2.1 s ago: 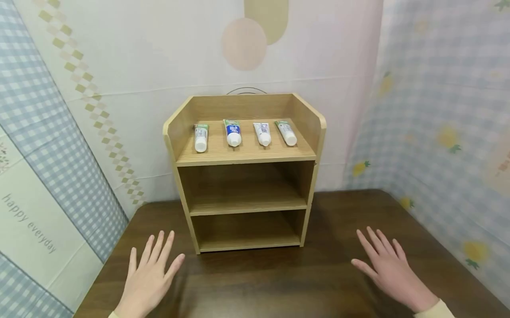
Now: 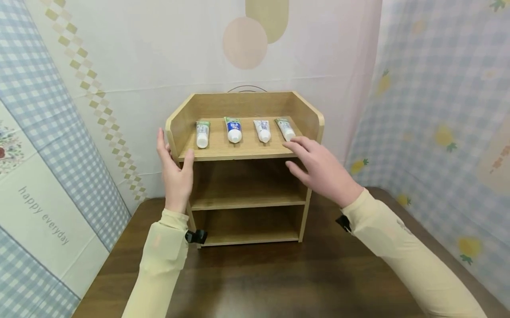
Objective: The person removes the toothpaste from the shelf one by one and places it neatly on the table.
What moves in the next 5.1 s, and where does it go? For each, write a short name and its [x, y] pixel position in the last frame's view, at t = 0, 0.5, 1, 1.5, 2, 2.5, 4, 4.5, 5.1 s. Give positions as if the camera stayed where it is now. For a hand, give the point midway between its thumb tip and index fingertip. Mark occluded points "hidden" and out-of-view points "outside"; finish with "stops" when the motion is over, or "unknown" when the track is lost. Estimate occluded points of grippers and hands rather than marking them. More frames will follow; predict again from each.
white toothpaste tube with green end: [285, 130] [285, 130] [285, 130] [279, 127] [281, 133] [287, 144] [305, 162] [360, 192] [370, 210]
right hand: [287, 154] [282, 142] [281, 134] [282, 128] [283, 135] [293, 144] [323, 174] [381, 208] [388, 223]

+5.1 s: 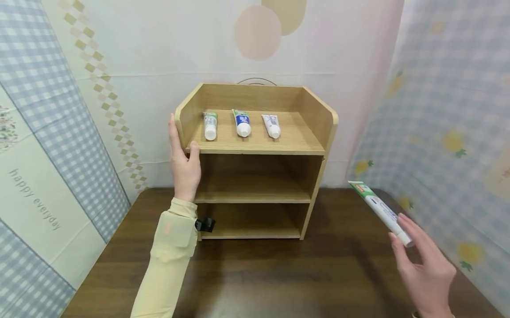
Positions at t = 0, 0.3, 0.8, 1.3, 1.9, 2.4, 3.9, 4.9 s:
white toothpaste tube with green end: [382, 212] [379, 219] [376, 229] [382, 237] [388, 241] [387, 249] [393, 255] [393, 255]
right hand: [398, 226] [395, 228] [389, 234] [392, 239] [401, 244] [399, 263] [357, 235] [339, 206]

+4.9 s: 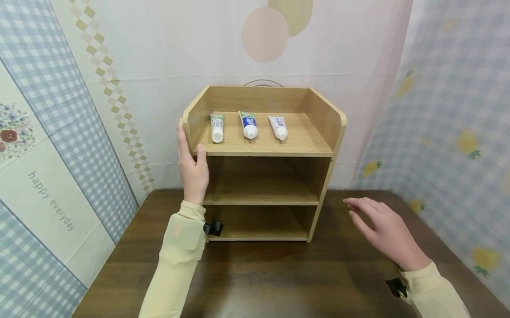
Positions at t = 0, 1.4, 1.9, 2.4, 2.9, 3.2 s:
right hand: [348, 209] [312, 157] [294, 139] [279, 130] [273, 128] [271, 128]

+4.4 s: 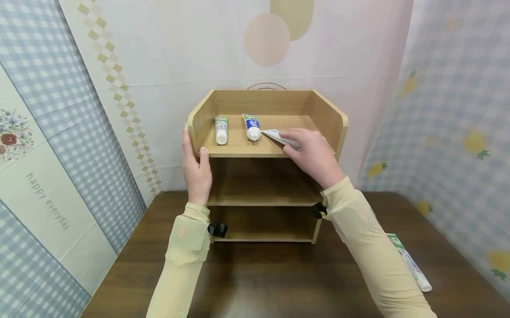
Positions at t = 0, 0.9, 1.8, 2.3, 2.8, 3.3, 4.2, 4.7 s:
white toothpaste tube with blue lettering: [280, 139] [291, 144] [303, 148] [317, 158] [349, 166] [366, 179] [381, 203] [383, 217]
right hand: [284, 140] [298, 145] [315, 154] [332, 165] [372, 178] [391, 192] [399, 216] [397, 226]

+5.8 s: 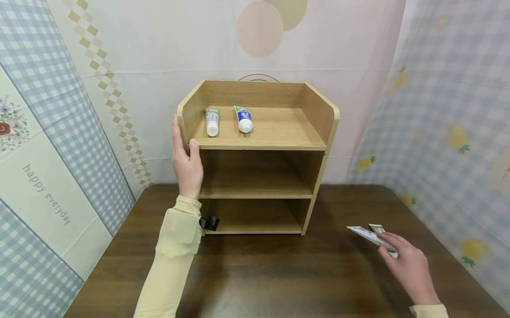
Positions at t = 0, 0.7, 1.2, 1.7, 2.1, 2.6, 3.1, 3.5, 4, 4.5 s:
white toothpaste tube with blue lettering: [373, 238] [371, 244] [369, 243] [367, 249] [366, 251] [365, 252] [365, 253] [368, 260] [368, 260] hidden
right hand: [381, 240] [378, 243] [375, 247] [370, 260] [367, 263] [367, 265] [366, 264] [357, 251] [329, 224] [304, 196]

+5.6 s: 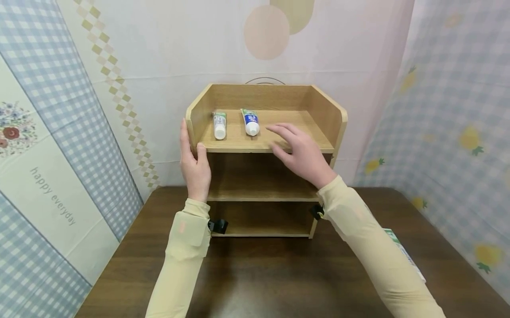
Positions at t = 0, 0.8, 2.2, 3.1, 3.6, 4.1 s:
blue, green and white toothpaste tube: [251, 122] [251, 122] [251, 124] [252, 127] [254, 129] [256, 132]
right hand: [269, 136] [249, 132] [252, 132] [258, 132] [260, 133] [263, 136]

